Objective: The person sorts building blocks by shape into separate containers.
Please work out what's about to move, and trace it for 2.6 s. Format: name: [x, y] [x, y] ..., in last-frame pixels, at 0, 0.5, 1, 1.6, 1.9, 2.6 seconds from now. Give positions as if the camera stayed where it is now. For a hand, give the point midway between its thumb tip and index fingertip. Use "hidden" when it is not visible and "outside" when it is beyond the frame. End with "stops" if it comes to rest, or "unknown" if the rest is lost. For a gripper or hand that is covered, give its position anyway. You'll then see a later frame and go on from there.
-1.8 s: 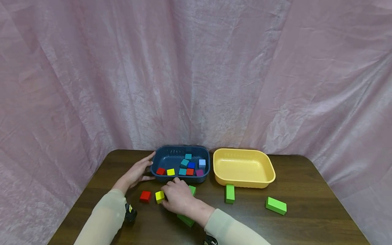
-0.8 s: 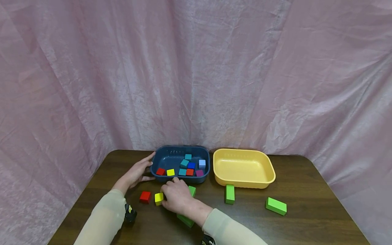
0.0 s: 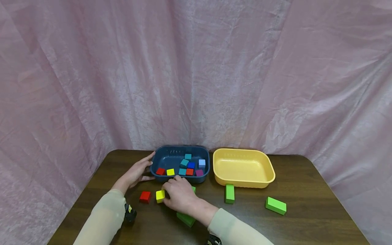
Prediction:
yellow cube: [160, 196] [163, 191] [169, 182] [176, 172] [179, 169] [182, 164]
right hand: [162, 195] [164, 190] [171, 181] [178, 171] [180, 169] [183, 163]

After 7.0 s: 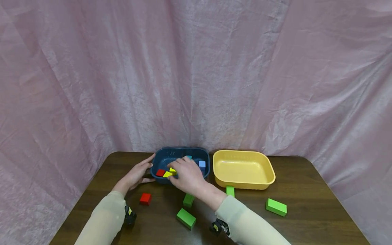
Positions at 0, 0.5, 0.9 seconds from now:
right hand: [167, 172] [164, 178] [161, 185]

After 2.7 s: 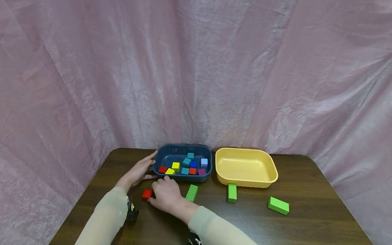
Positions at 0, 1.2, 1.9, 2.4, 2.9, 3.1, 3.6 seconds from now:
red cube: [148, 195] [149, 195] [153, 195] [161, 187] [169, 176] [174, 171] [186, 158]
right hand: [150, 195] [151, 196] [155, 195] [162, 186] [170, 175] [174, 171] [187, 158]

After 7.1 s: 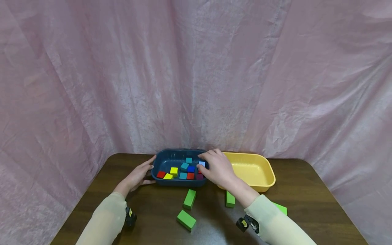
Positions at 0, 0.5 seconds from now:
right hand: [196, 162] [205, 167]

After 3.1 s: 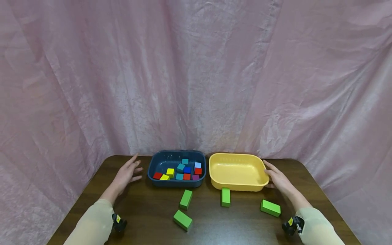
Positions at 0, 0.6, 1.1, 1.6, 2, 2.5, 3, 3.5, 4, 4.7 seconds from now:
green rectangular block: [183, 220] [183, 220] [183, 220] [183, 220] [183, 220] [183, 221] [182, 222] [189, 215] [196, 204] [210, 184]
left hand: [137, 156] [140, 166] [165, 195] [176, 211] [180, 217] [180, 218] [179, 220] [186, 214] [192, 203] [207, 183]

